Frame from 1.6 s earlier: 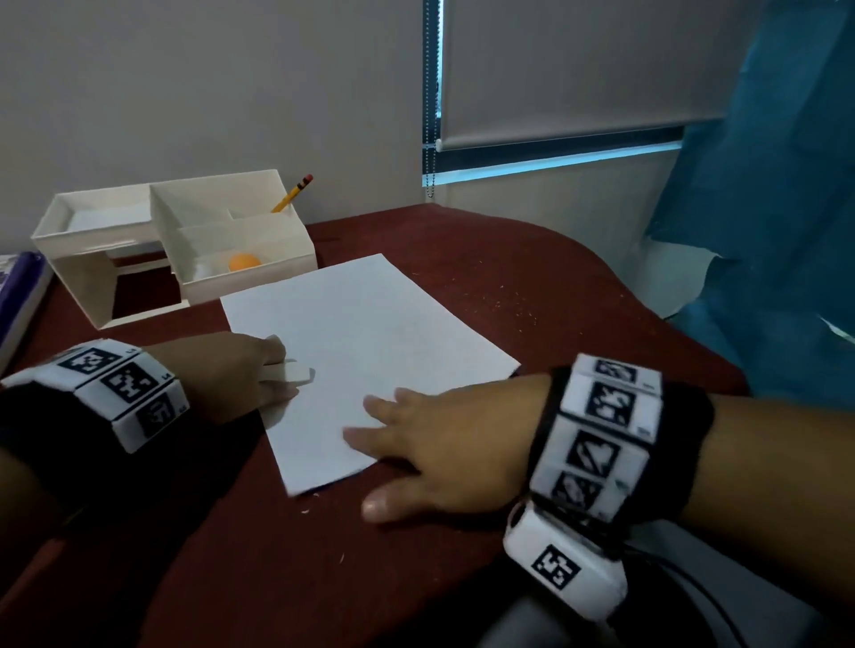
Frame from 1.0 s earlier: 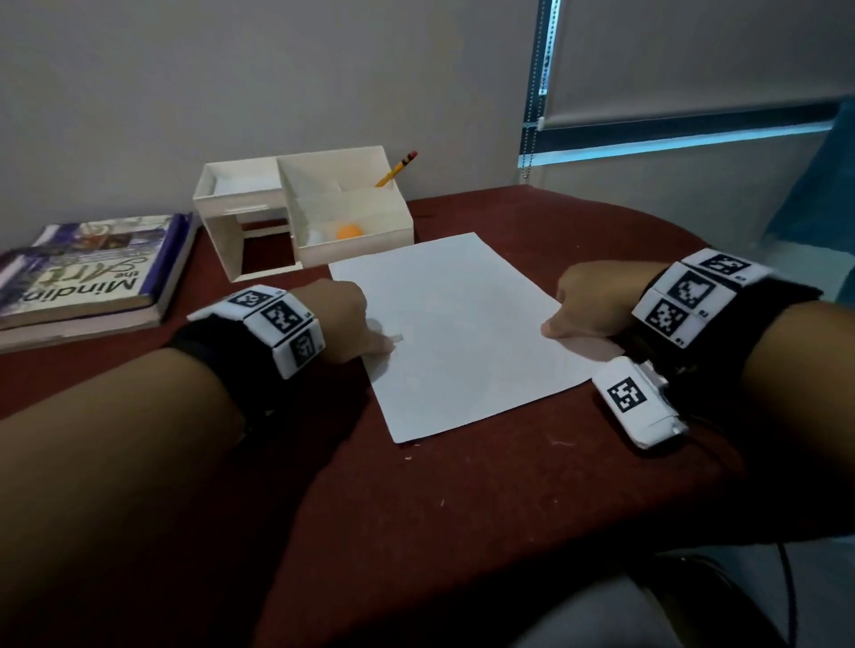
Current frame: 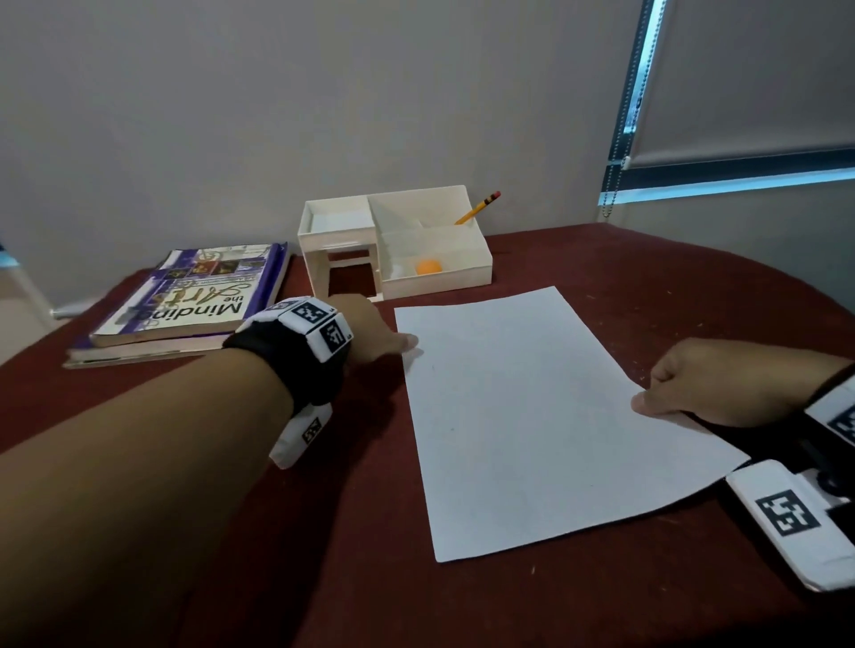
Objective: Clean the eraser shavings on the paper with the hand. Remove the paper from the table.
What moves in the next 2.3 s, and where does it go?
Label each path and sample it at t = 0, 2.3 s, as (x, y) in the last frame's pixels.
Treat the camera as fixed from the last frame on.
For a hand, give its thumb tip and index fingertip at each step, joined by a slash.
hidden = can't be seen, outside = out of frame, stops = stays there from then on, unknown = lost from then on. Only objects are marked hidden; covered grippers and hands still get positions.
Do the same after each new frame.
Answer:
white paper sheet: (534, 417) (299, 558)
left hand: (416, 336)/(365, 351) (541, 387)/(482, 340)
right hand: (633, 404)/(691, 412) outside

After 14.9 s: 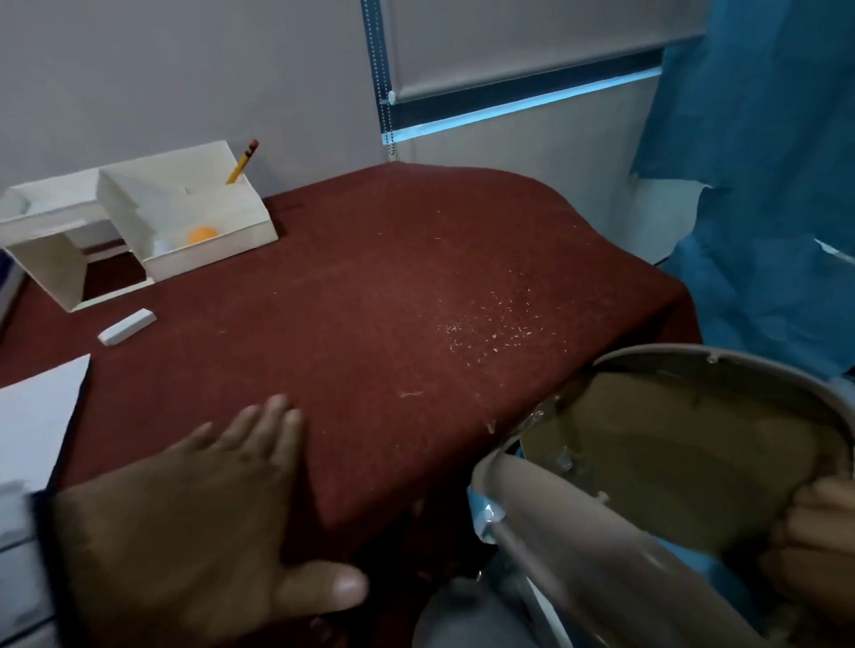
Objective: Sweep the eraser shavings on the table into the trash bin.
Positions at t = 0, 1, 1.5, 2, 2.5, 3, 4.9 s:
white eraser shavings: (494, 334) hidden hidden hidden hidden (496, 362) (496, 362)

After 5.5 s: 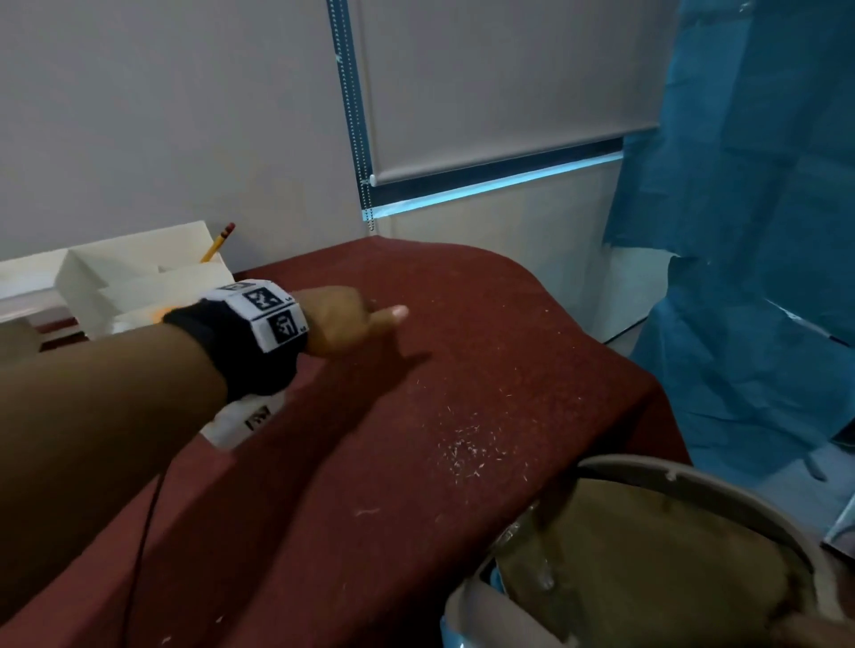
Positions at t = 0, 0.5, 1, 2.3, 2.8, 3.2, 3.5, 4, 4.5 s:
white eraser shavings: (472, 454) (466, 436) (462, 424) (487, 439) (491, 449) hidden hidden hidden hidden

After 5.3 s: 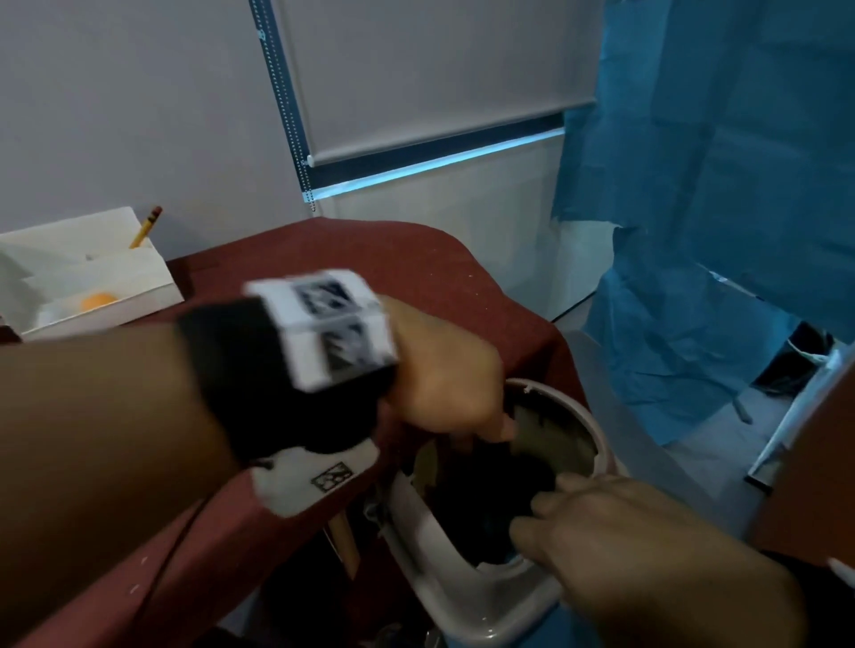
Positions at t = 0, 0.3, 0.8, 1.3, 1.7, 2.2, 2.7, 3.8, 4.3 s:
trash bin with gray rim: (497, 505) (496, 506) (476, 536) (457, 546) (457, 546) (454, 544) (465, 528) (469, 505) (477, 510)
left hand: (500, 413)/(474, 423) (407, 369)/(354, 365) (389, 436)/(334, 387) (400, 535)/(372, 430) (416, 560)/(384, 535) (450, 451)/(450, 403) (383, 320)/(363, 357) (437, 417)/(434, 371) (400, 330)/(359, 307)
right hand: (544, 549)/(509, 532) (537, 565)/(501, 545) (508, 603)/(470, 582) (485, 598)/(454, 585) (481, 601)/(457, 587) (486, 578)/(459, 570) (545, 633)/(527, 613) (468, 541)/(501, 530) (296, 526)/(298, 534)

